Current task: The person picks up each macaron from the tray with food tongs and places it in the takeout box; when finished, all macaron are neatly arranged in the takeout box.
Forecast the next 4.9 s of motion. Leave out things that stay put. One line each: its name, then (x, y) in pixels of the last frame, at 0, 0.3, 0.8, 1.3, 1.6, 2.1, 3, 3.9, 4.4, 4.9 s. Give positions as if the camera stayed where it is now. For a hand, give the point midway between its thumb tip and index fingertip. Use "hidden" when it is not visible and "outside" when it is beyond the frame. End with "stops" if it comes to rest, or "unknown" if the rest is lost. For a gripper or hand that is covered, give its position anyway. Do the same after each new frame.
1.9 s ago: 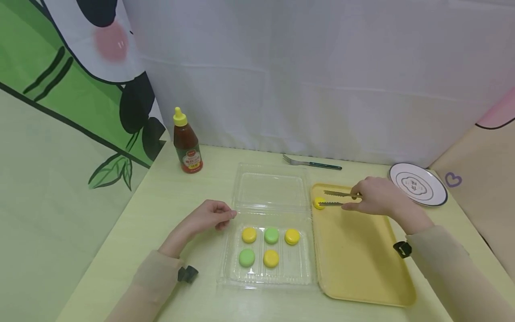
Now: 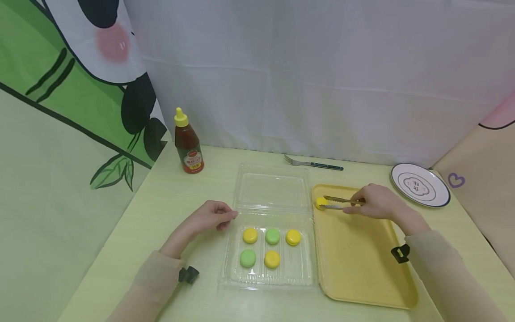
metal food tongs: (349, 203) (350, 204) (353, 203) (355, 203) (352, 205) (344, 213) (330, 239) (325, 250) stops
yellow macaron: (321, 203) (322, 203) (325, 202) (326, 202) (323, 205) (312, 215) (299, 243) (295, 255) (294, 258) (294, 260)
right hand: (341, 211) (342, 211) (345, 211) (351, 212) (351, 214) (342, 222) (329, 245) (326, 254) (323, 259) (320, 261)

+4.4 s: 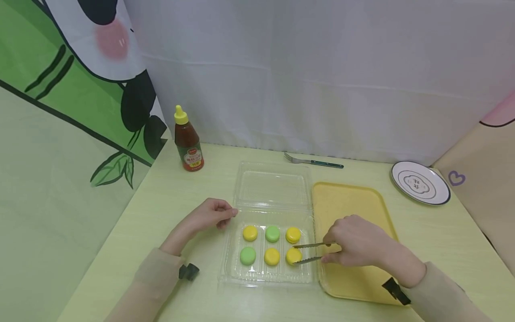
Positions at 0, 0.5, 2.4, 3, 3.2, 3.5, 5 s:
metal food tongs: (323, 250) (322, 250) (326, 245) (340, 230) (348, 221) (360, 207) (422, 213)
right hand: (323, 257) (320, 258) (321, 252) (331, 235) (339, 227) (350, 216) (410, 215)

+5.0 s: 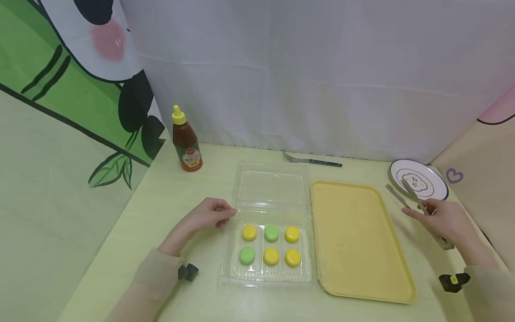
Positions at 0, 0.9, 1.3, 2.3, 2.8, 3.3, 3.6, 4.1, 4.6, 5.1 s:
metal food tongs: (420, 211) (418, 226) (417, 229) stops
right hand: (409, 213) (403, 222) (402, 225) (401, 225) (400, 224) (403, 210) (391, 201) (356, 188) (321, 185) (304, 184)

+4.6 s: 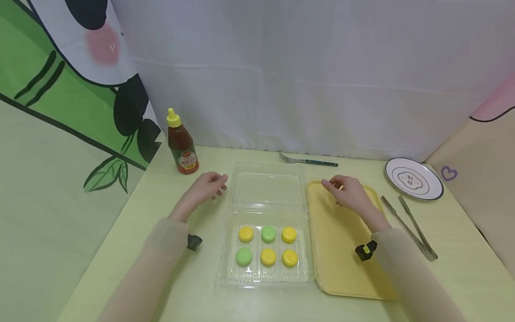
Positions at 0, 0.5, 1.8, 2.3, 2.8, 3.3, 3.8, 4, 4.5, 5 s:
clear plastic hinged takeout box: (267, 228) (267, 228) (267, 222) (268, 222) (269, 226) (269, 233) (268, 242) (269, 244) stops
left hand: (219, 180) (223, 180) (224, 172) (221, 171) (216, 178) (213, 194) (212, 214) (212, 223) (214, 241) (214, 246)
right hand: (317, 185) (300, 184) (304, 176) (311, 178) (315, 188) (318, 204) (321, 224) (319, 231) (316, 247) (314, 251)

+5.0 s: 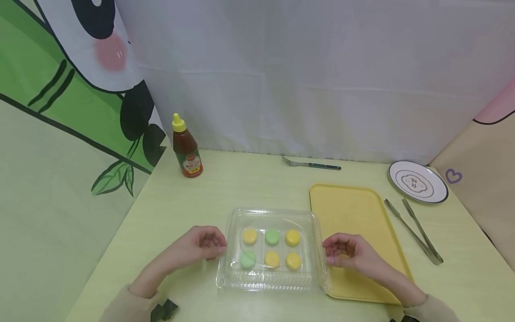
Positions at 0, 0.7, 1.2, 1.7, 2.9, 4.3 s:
left hand: (218, 249) (218, 251) (217, 260) (219, 262) (214, 284) (214, 283)
right hand: (318, 253) (317, 256) (316, 263) (316, 265) (321, 289) (322, 286)

